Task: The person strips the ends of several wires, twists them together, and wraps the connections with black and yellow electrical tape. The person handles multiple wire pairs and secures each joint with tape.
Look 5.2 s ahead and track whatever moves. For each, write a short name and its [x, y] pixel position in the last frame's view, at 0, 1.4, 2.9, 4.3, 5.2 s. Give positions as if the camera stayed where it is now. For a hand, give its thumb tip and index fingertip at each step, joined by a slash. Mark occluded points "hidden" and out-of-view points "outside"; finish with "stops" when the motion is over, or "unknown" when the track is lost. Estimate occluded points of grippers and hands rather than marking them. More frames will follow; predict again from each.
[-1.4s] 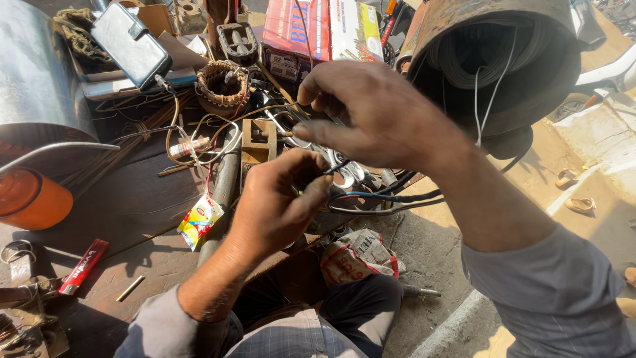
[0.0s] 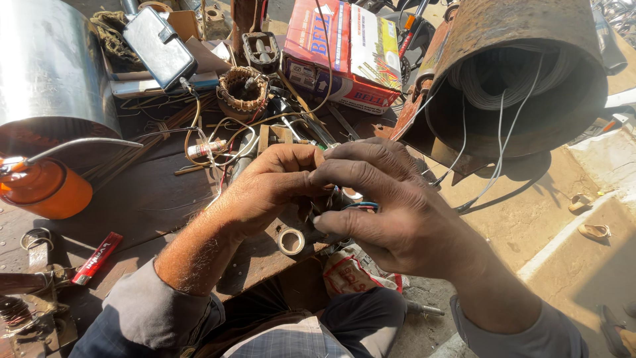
black cable with colored wires: [363, 206] [363, 204] [356, 203] [369, 195] [367, 202]
black electrical tape: hidden hidden [348, 178] [337, 146] [355, 179]
left hand: [324, 180]/[328, 180] [340, 179]/[342, 174] [327, 169]/[333, 165] [332, 175]/[327, 163] [335, 165]/[337, 160]
right hand: [341, 230]/[327, 223] [357, 169]/[331, 129] [346, 178]/[333, 149] [346, 135]/[345, 128] [356, 171]/[353, 148]

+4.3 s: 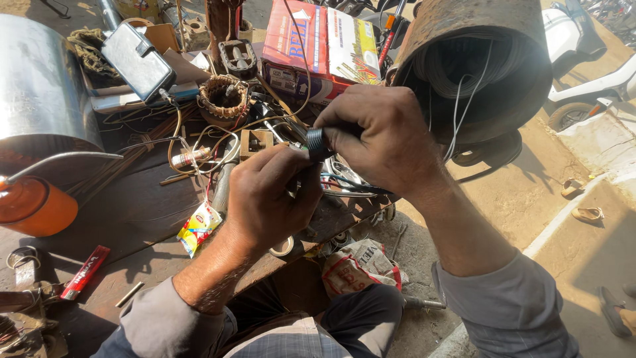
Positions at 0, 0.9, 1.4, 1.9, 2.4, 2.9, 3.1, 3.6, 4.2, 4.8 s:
black electrical tape: [317, 144] [337, 175] [340, 173] [344, 172] [342, 166] [341, 160] hidden hidden hidden [350, 157]
left hand: [316, 174]/[310, 162] [318, 164]/[321, 158] [324, 161]/[321, 137] [320, 161]/[321, 158] [324, 166]/[325, 140] [330, 155]/[328, 153] [330, 157]/[328, 151] [329, 160]/[328, 137] [334, 155]/[330, 149] [332, 154]/[333, 147]
right hand: [326, 133]/[324, 126] [338, 167]/[332, 145] [324, 118]/[327, 113] [338, 163]/[330, 142] [321, 123]/[325, 116] [340, 158]/[333, 132] [345, 152]/[344, 135] [327, 120]/[326, 103] [347, 137]/[349, 124] [350, 157]/[336, 128]

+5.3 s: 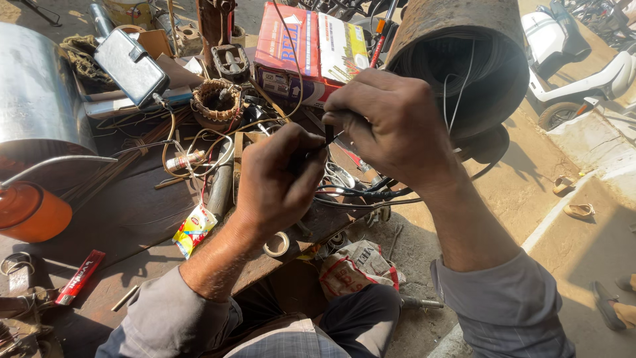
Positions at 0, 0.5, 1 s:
black cable with colored wires: [353, 192] [342, 199] [342, 198]
left hand: [322, 153]/[318, 147] [310, 153]/[310, 138] [299, 151]/[303, 141]
right hand: [327, 119]/[332, 107] [312, 125]/[302, 103] [325, 150]/[330, 135]

